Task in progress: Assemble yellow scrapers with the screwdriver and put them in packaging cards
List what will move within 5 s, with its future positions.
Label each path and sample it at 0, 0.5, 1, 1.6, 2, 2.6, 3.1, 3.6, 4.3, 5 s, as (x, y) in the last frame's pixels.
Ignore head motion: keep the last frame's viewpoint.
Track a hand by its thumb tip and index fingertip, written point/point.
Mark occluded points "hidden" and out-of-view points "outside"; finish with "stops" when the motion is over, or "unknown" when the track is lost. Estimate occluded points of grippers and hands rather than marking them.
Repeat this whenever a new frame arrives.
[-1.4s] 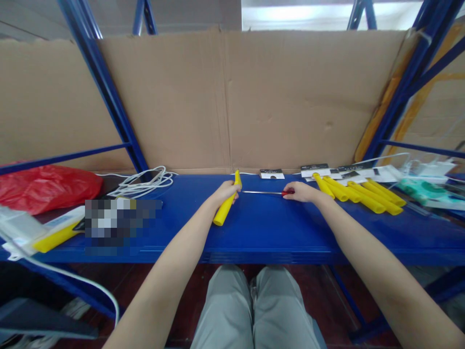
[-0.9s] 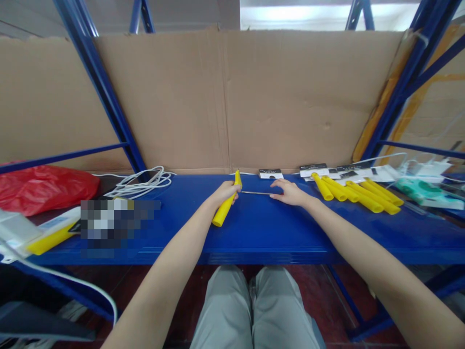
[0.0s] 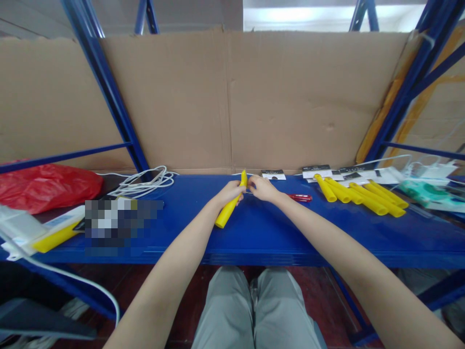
yellow plastic scraper: (232, 202) (232, 202) (229, 201) (232, 202) (232, 202) (252, 194) (266, 189) (241, 185) (225, 193) (227, 195)
right hand: (250, 185)/(247, 187) (251, 188)/(249, 190) (288, 183)/(285, 184) (283, 182)/(281, 183) (287, 182)/(284, 184) (292, 179)/(288, 181) (291, 179)/(288, 180) (280, 188)/(271, 189) (274, 185)/(267, 186) (287, 185)/(277, 183)

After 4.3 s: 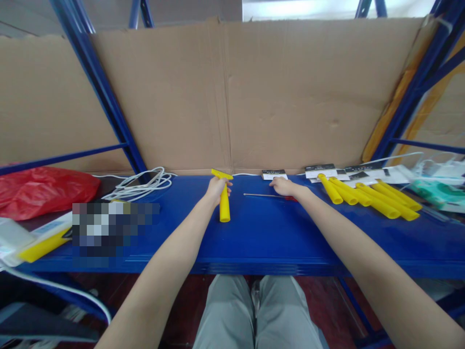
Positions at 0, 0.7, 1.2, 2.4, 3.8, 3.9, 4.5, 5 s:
yellow plastic scraper: (224, 195) (226, 197) (228, 200) (234, 195) (215, 195) stops
red-handled screwdriver: (276, 196) (276, 196) (276, 196) (276, 196) (274, 189) stops
left hand: (229, 182)/(229, 178) (232, 183)/(233, 179) (239, 188)/(241, 184) (250, 192)/(257, 185) (226, 187)/(229, 178) stops
right hand: (275, 186)/(269, 187) (289, 186)/(279, 183) (286, 188)/(278, 185) (261, 184)/(264, 190) (284, 192)/(283, 190) (282, 191)/(282, 190) (280, 189)/(280, 187) (279, 191)/(279, 190)

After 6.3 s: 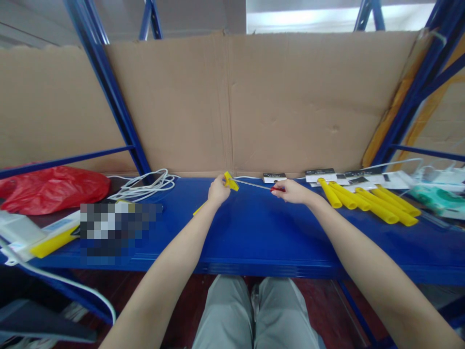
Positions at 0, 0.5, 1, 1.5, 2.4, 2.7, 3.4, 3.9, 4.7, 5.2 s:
yellow plastic scraper: (216, 195) (214, 197) (215, 196) (214, 197) (215, 197) (215, 197) (228, 201) stops
left hand: (226, 187)/(228, 180) (226, 189)/(227, 182) (228, 188)/(229, 183) (227, 189)/(227, 182) (227, 191)/(227, 182) (227, 191)/(227, 182) (235, 197)/(235, 183) (238, 193)/(238, 181) stops

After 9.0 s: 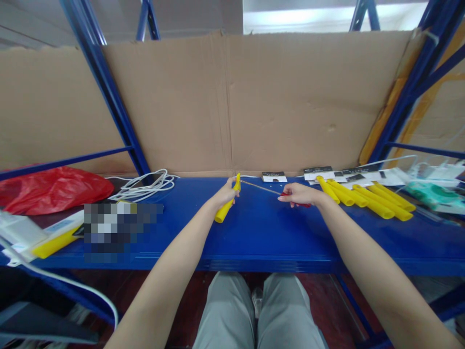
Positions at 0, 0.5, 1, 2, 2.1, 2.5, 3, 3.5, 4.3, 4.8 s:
yellow plastic scraper: (229, 200) (229, 200) (229, 200) (229, 200) (229, 200) (230, 201) (236, 200) (245, 201) (248, 199) (238, 197)
left hand: (238, 190)/(238, 180) (238, 191)/(237, 180) (238, 191)/(237, 180) (238, 193)/(239, 181) (238, 193)/(239, 181) (239, 194)/(240, 182) (245, 195)/(248, 183) (254, 198)/(262, 184) (258, 197)/(266, 181) (247, 191)/(251, 176)
right hand: (276, 199)/(285, 201) (274, 199)/(283, 199) (276, 200)/(283, 200) (285, 197)/(287, 198) (286, 200)/(288, 200) (285, 203)/(286, 201) (271, 191)/(270, 189) (263, 187)/(261, 189) (266, 184)/(269, 187) (274, 184)/(275, 186)

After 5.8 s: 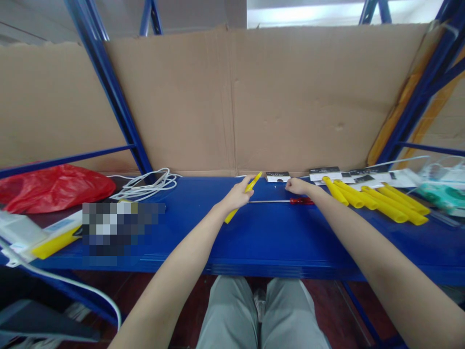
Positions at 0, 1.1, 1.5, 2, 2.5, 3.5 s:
right hand: (287, 188)/(287, 192) (290, 184)/(281, 181) (292, 186)/(281, 182) (292, 187)/(288, 187) stops

